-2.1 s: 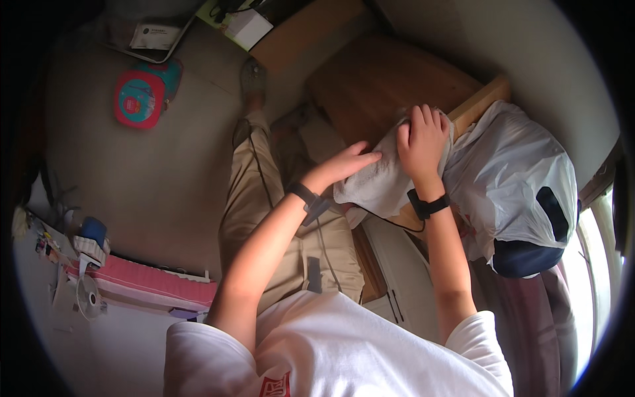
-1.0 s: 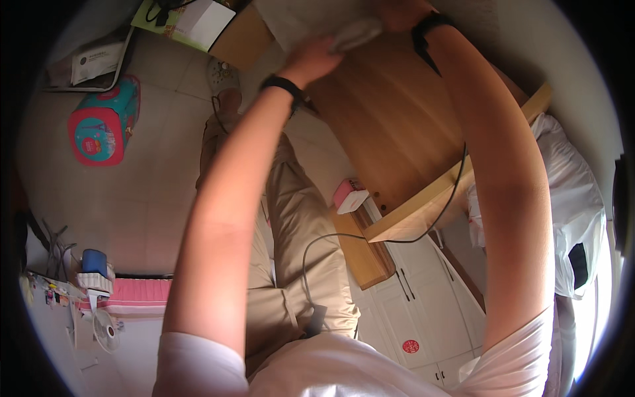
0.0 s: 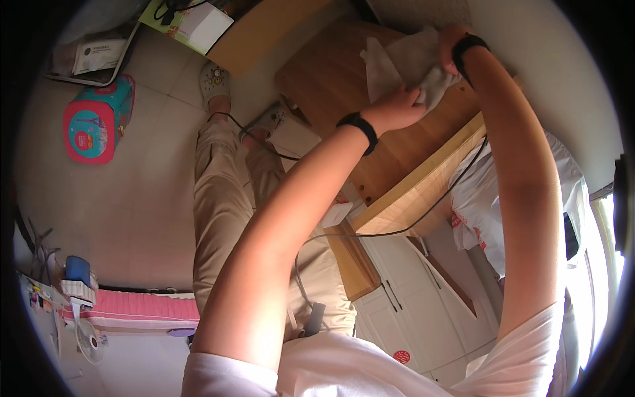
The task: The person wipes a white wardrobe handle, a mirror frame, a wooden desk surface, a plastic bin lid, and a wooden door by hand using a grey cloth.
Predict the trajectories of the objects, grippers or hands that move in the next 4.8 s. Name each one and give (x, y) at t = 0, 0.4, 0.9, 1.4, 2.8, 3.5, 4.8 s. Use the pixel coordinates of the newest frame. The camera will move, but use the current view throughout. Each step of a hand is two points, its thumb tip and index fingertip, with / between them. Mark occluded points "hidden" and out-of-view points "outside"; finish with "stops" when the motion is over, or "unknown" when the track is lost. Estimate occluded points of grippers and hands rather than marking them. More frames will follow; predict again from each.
grey cloth: (409, 66) (378, 117) (321, 168) (345, 246) (395, 171) (413, 210) (426, 218)
left hand: (422, 108)/(415, 100) (394, 160)/(388, 164) (311, 198)/(302, 193) (270, 265)/(272, 257) (378, 183)/(411, 162) (411, 209)/(434, 195) (420, 223)/(435, 211)
right hand: (458, 73)/(457, 65) (433, 115)/(435, 109) (337, 158)/(349, 148) (353, 278)/(366, 271) (377, 177)/(402, 175) (415, 210)/(428, 213) (423, 219)/(431, 219)

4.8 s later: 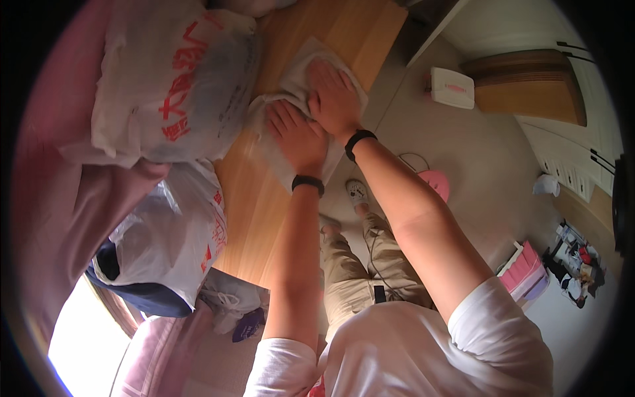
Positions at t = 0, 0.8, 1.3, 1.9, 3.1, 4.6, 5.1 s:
grey cloth: (303, 104) (318, 44) (321, 45) (323, 47) (336, 86) (336, 209) (389, 155)
small knotted plastic bag with red print: (253, 5) (253, 5) (253, 5) (253, 5) outside (255, 173) (257, 188)
left hand: (311, 119)/(283, 100) (310, 39)/(286, 22) (311, 34)/(289, 21) (312, 37)/(288, 26) (329, 120)/(317, 117) (381, 188)/(376, 173) (395, 173)/(382, 164)
right hand: (313, 96)/(311, 69) (326, 20)/(337, 0) (326, 18)/(336, 5) (323, 22)/(330, 9) outside (247, 213)/(238, 196) (323, 163)/(301, 146)

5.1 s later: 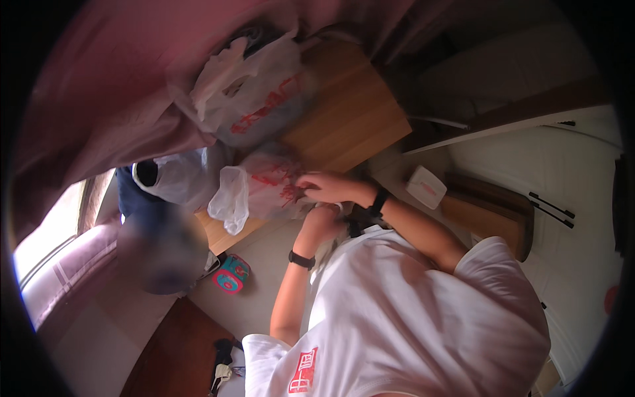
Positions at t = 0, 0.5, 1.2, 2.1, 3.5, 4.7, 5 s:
grey cloth: (342, 210) (373, 166) (357, 104) (338, 72) (298, 217) (307, 230) (266, 259)
small knotted plastic bag with red print: (258, 187) (262, 184) (262, 184) (262, 184) (258, 185) (340, 52) (335, 51)
left hand: (340, 223)/(335, 214) (362, 176)/(360, 160) (350, 101)/(333, 88) (330, 64)/(312, 55) (295, 237)/(297, 225) (296, 250)/(293, 244) (255, 285)/(253, 278)
right hand: (303, 195)/(296, 178) (385, 155)/(385, 155) (352, 100)/(351, 82) (331, 63)/(328, 47) (264, 206)/(251, 162) (359, 47)/(355, 35) (330, 49)/(327, 37)

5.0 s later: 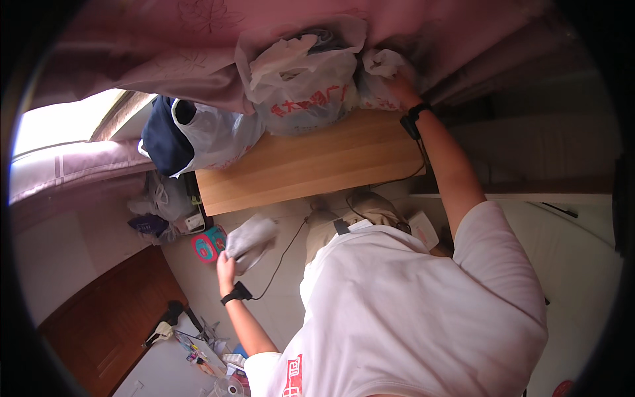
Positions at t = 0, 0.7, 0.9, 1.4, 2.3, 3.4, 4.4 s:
grey cloth: (251, 240) (191, 229) (255, 251) (253, 271) (251, 303) (268, 251) (276, 204)
small knotted plastic bag with red print: (384, 81) (399, 66) stops
large plastic bag with red lettering holding light clothes: (303, 81) (303, 81) (308, 98) (327, 90) (331, 96) (320, 94) (380, 201)
left hand: (231, 258)/(232, 252) (199, 254)/(199, 248) (270, 267)/(273, 268) (298, 274)/(308, 276) (242, 327)/(240, 328) (247, 270)/(248, 262) (265, 226)/(261, 217)
right hand: (381, 78)/(383, 66) (296, 63)/(286, 19) (300, 69)/(297, 31) (334, 54)/(338, 40) (335, 61)/(338, 50) (350, 63)/(341, 50) (439, 196)/(425, 175)

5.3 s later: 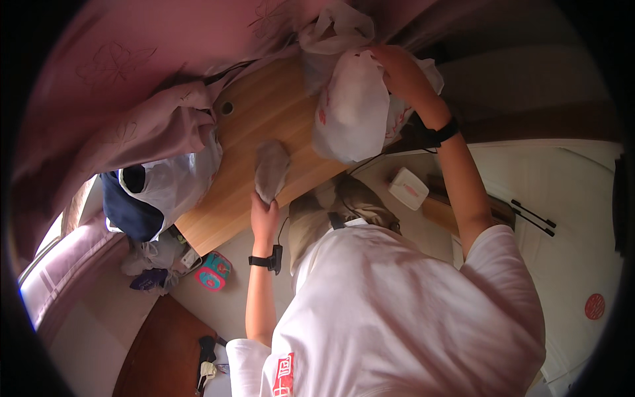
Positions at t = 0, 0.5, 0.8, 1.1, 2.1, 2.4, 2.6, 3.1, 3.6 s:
grey cloth: (271, 170) (269, 173) (269, 178) (297, 190) (270, 113) (271, 100) (271, 99) (269, 117) (265, 179)
large plastic bag with red lettering holding light clothes: (365, 107) (379, 104) stops
left hand: (272, 199)/(260, 188) (274, 207)/(262, 199) (274, 210)/(264, 199) (288, 212)/(286, 197) (269, 120)/(250, 105) (269, 94)/(252, 81) (268, 91)/(251, 78) (265, 116)/(252, 102) (256, 199)/(238, 191)
right hand: (384, 67)/(367, 48) (414, 93)/(407, 50) (417, 144)/(412, 103) (312, 187)/(306, 167) (272, 120)/(282, 100) (273, 95)/(283, 75) (272, 92)/(281, 72) (271, 116)/(278, 95) (259, 198)/(255, 177)

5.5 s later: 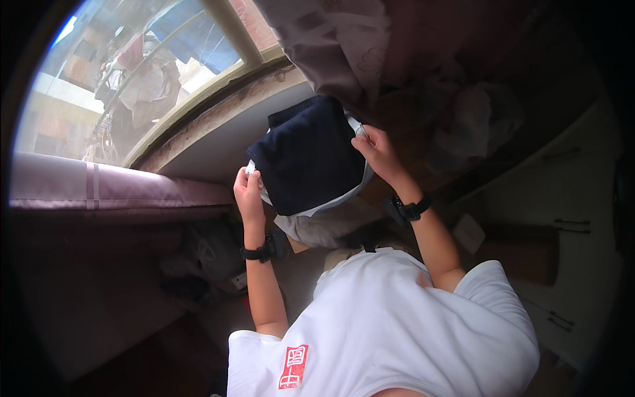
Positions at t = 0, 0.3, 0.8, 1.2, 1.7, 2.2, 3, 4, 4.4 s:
white plastic bag holding navy clothes: (310, 159) (360, 181) (407, 179) (421, 151) (409, 105) (396, 113) (389, 114) (382, 114) (382, 114)
white folded paper: hidden hidden (326, 158) (326, 158) (326, 158) (326, 158) (326, 158) (330, 157) (401, 97)
left hand: (257, 169)/(258, 175) (282, 180)/(285, 188) (340, 196)/(346, 193) (364, 121)/(370, 120) (392, 55)/(388, 62) (370, 67)/(368, 59) (318, 232)/(314, 214) (316, 230)/(311, 222) (313, 231)/(307, 222)
right hand: (351, 140)/(365, 148) (411, 147)/(421, 162) (461, 178)/(457, 185) (469, 154)/(465, 164) (443, 122)/(439, 127) (433, 127)/(427, 129) (429, 141)/(436, 132) (335, 157)/(339, 153) (415, 93)/(416, 89)

